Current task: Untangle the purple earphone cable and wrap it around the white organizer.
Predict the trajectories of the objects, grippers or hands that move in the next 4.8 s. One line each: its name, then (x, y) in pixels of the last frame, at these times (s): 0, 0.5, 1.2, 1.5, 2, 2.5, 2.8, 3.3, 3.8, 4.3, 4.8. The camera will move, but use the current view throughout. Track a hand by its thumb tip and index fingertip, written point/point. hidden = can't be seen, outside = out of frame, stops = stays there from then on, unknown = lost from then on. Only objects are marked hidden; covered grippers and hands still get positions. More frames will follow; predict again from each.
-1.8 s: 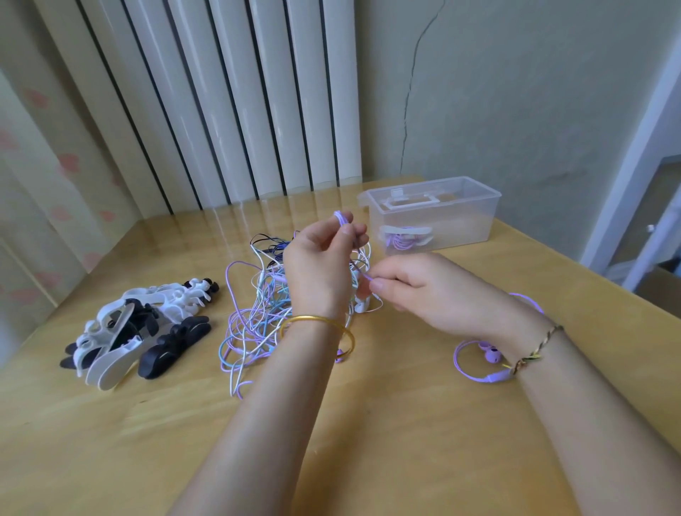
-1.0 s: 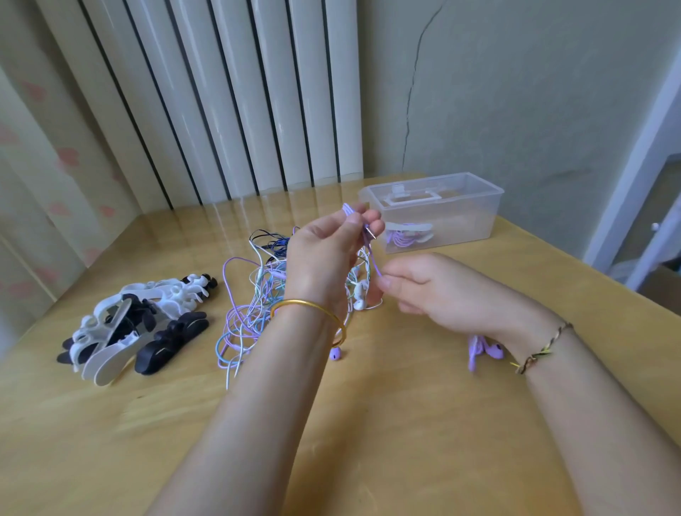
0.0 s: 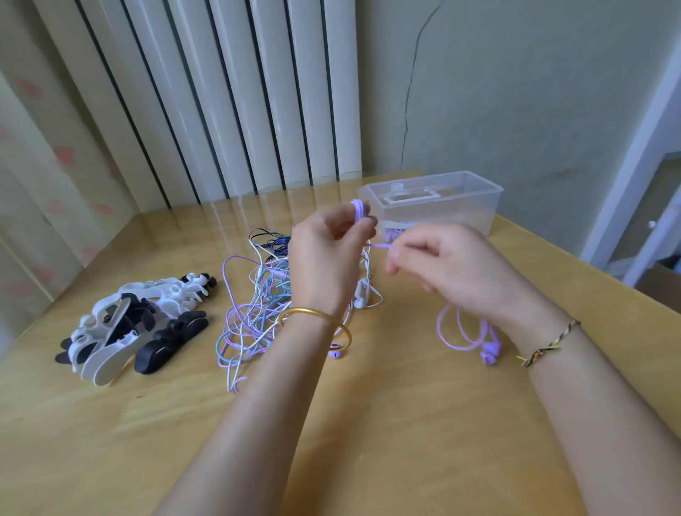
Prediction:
purple earphones: (375, 239) (393, 243) (376, 244) (373, 247) (383, 203) (386, 234) (381, 228) (380, 251) (361, 227) (405, 237) (365, 229)
left hand: (369, 216)/(375, 213) (343, 203)/(343, 221) (328, 183)/(347, 196) (327, 181)/(347, 192) (306, 175)/(329, 184) (292, 181)/(311, 185) (318, 191)/(332, 198) (377, 227)/(387, 239) (371, 218)/(371, 206) (390, 237)/(405, 263) (358, 218)/(380, 235)
right hand: (390, 250)/(389, 274) (401, 255)/(394, 250) (385, 247)/(371, 242) (375, 260)/(365, 260) (406, 216)/(405, 228) (434, 231)/(440, 247) (439, 275)/(438, 269) (394, 233)/(386, 237) (379, 268)/(380, 287) (420, 219)/(416, 233) (376, 267)/(380, 291)

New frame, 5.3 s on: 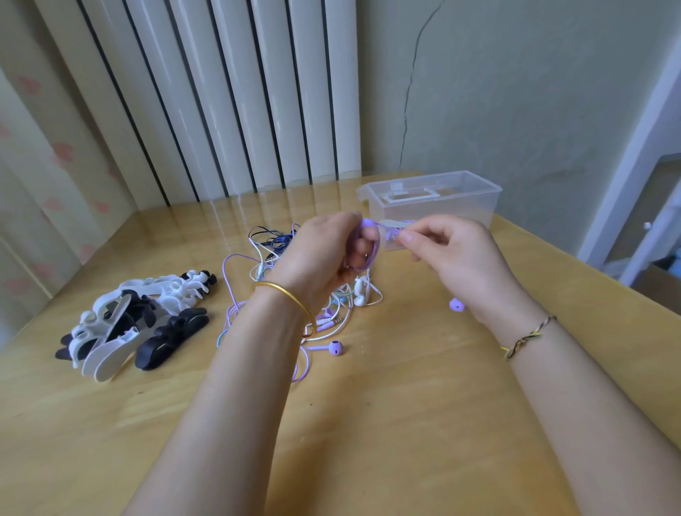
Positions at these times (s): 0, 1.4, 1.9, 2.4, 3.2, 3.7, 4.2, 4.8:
purple earphones: (370, 240) (337, 262) (234, 304) (212, 305) (221, 300) (191, 305) (195, 308) (317, 239)
white cable organizer: (103, 331) (103, 331) (103, 331) (103, 331) (103, 331) (103, 331) (96, 288) (297, 251)
left hand: (357, 219)/(374, 237) (341, 232)/(349, 260) (225, 264)/(226, 293) (185, 272)/(194, 299) (193, 272)/(198, 291) (127, 272)/(146, 285) (87, 281)/(77, 298) (295, 252)/(294, 235)
right hand: (403, 231)/(397, 240) (348, 240)/(338, 225) (227, 290)/(217, 301) (203, 293)/(196, 306) (209, 287)/(206, 298) (191, 288)/(196, 293) (198, 291)/(198, 298) (321, 229)/(310, 238)

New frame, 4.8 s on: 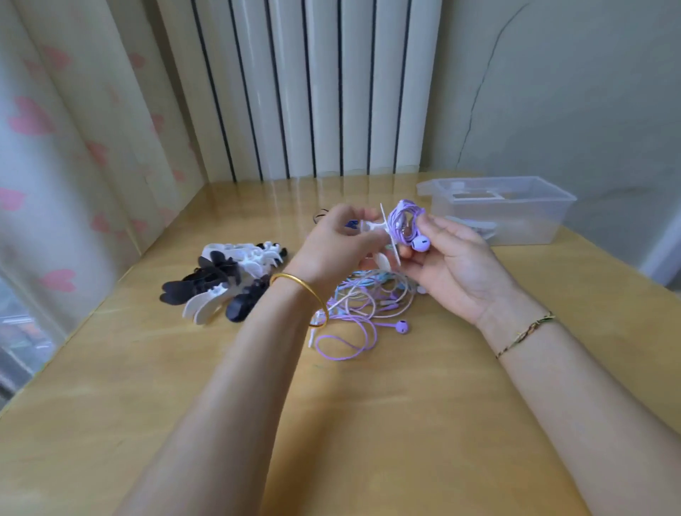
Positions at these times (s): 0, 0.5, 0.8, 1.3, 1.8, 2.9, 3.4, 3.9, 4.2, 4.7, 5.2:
purple earphones: (405, 225) (427, 231) (438, 226) (447, 226) (446, 226) (446, 246) (444, 246) (443, 241) (443, 240) (433, 241) (434, 248)
white cable organizer: (381, 234) (409, 255) (407, 236) (396, 226) (397, 225) (410, 250) (412, 246) (407, 236) (409, 238) (409, 245) (415, 254)
left hand: (380, 234)/(380, 218) (413, 274)/(423, 228) (429, 265)/(405, 204) (409, 244)/(386, 214) (406, 241)/(406, 193) (434, 255)/(437, 236) (429, 254)/(430, 231) (429, 249)/(425, 231) (434, 245)/(429, 230) (459, 246)/(424, 247) (422, 252)/(418, 245)
right hand: (410, 216)/(399, 223) (432, 224)/(419, 226) (440, 220)/(440, 231) (450, 222)/(445, 227) (450, 222)/(447, 231) (446, 235)/(444, 239) (440, 234)/(444, 238) (443, 228)/(448, 234) (446, 226)/(447, 230) (435, 239)/(433, 240) (425, 240)/(421, 237)

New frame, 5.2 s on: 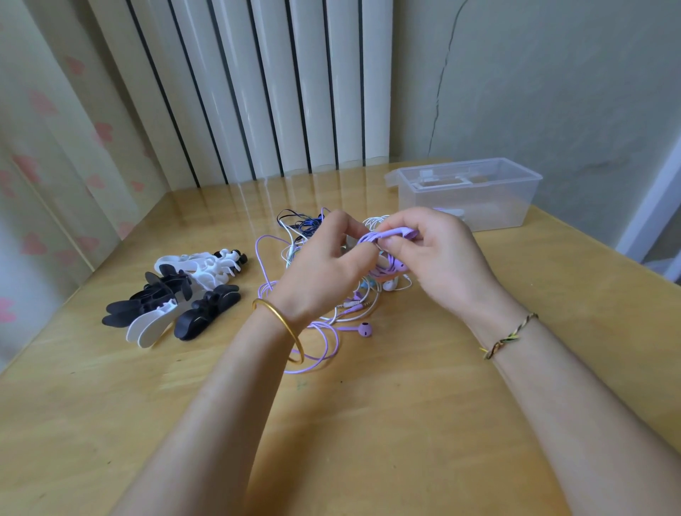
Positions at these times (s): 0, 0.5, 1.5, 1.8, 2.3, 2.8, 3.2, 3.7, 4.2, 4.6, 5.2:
purple earphones: (387, 243) (378, 246) (381, 243) (379, 243) (371, 240) (364, 237) (361, 233) (361, 232) (372, 259) (364, 258) (367, 242)
white cable organizer: (367, 251) (375, 257) (378, 259) (379, 262) (371, 256) (359, 251) (362, 250) (371, 232) (370, 254) (362, 250) (350, 233)
left hand: (374, 248)/(371, 241) (365, 243)/(364, 241) (368, 244)/(364, 245) (367, 253)/(365, 250) (355, 241)/(364, 235) (337, 232)/(343, 215) (350, 230)/(361, 224) (353, 236)/(371, 224) (364, 247)/(388, 241) (357, 231)/(386, 242) (351, 238)/(371, 219)
right hand: (379, 235)/(372, 232) (380, 237)/(363, 234) (374, 233)/(366, 234) (373, 236)/(366, 232) (373, 230)/(372, 228) (366, 250)/(354, 219) (374, 246)/(367, 202) (377, 243)/(361, 220) (392, 222)/(378, 195) (394, 229)/(381, 227) (382, 246)/(388, 237)

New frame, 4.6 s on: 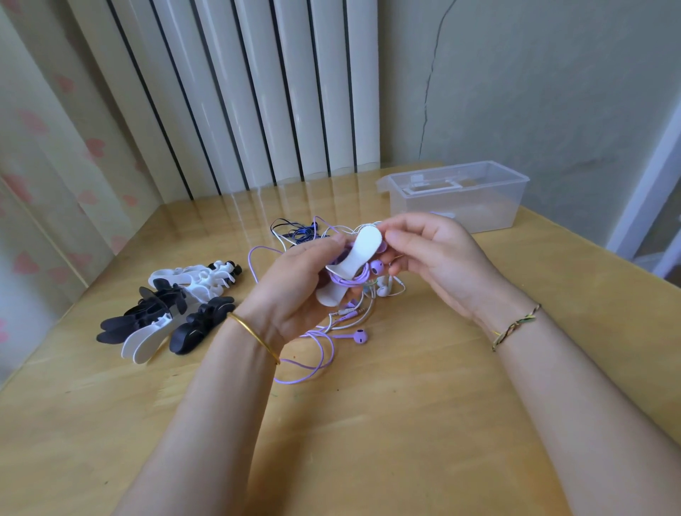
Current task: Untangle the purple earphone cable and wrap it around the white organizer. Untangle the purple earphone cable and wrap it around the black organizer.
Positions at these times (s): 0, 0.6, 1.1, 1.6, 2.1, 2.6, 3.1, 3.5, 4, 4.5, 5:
purple earphones: (356, 266) (359, 249) (353, 251) (346, 258) (340, 243) (361, 233) (356, 224) (410, 193) (433, 179) (425, 212) (425, 212)
white cable organizer: (354, 257) (342, 242) (342, 236) (336, 237) (329, 231) (354, 226) (350, 223) (408, 181) (427, 173) (427, 205) (427, 205)
left hand: (348, 239)/(377, 250) (343, 247)/(362, 227) (331, 227)/(347, 222) (318, 233)/(315, 228) (316, 232)/(314, 225) (353, 234)/(341, 238) (352, 224)/(341, 212) (401, 185)/(387, 179) (405, 185)/(402, 181) (397, 195)/(396, 181) (331, 217)/(340, 199)
right hand: (384, 236)/(372, 235) (373, 254)/(379, 245) (360, 258)/(368, 247) (349, 267)/(355, 268) (324, 268)/(340, 272) (366, 241)/(373, 231) (372, 234)/(376, 254) (422, 200)/(424, 192) (447, 171)/(445, 169) (431, 190)/(423, 191) (389, 231)/(382, 231)

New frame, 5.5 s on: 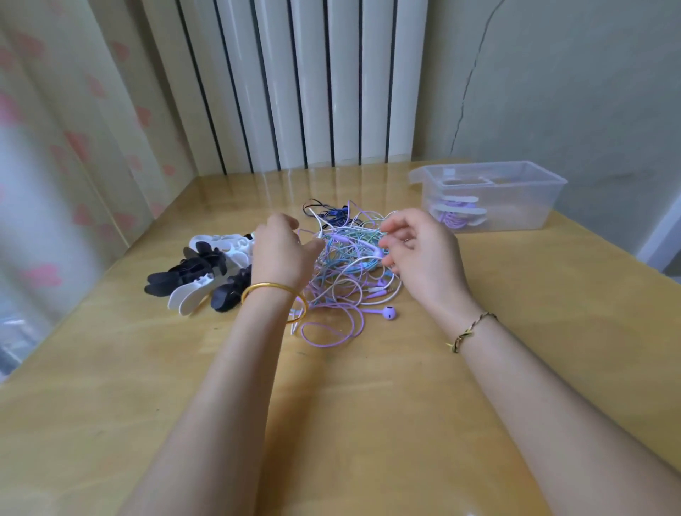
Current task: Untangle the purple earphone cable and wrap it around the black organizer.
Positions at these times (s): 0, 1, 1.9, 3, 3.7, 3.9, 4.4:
purple earphones: (338, 311) (363, 169) (392, 291) (417, 302) (459, 245) (459, 234) (411, 290)
tangle of white and teal earphones: (349, 261) (349, 261) (349, 261) (380, 256) (390, 254) (387, 250) (383, 254)
left hand: (320, 237)/(293, 222) (357, 211)/(361, 194) (360, 196)/(368, 201) (366, 233)/(367, 218) (398, 205)/(393, 222) (378, 232)/(376, 219) (374, 242)/(371, 215)
right hand: (394, 240)/(382, 232) (375, 120)/(365, 119) (441, 232)/(459, 257) (413, 218)/(418, 205) (456, 168)/(458, 171) (482, 164)/(488, 165) (412, 211)/(412, 219)

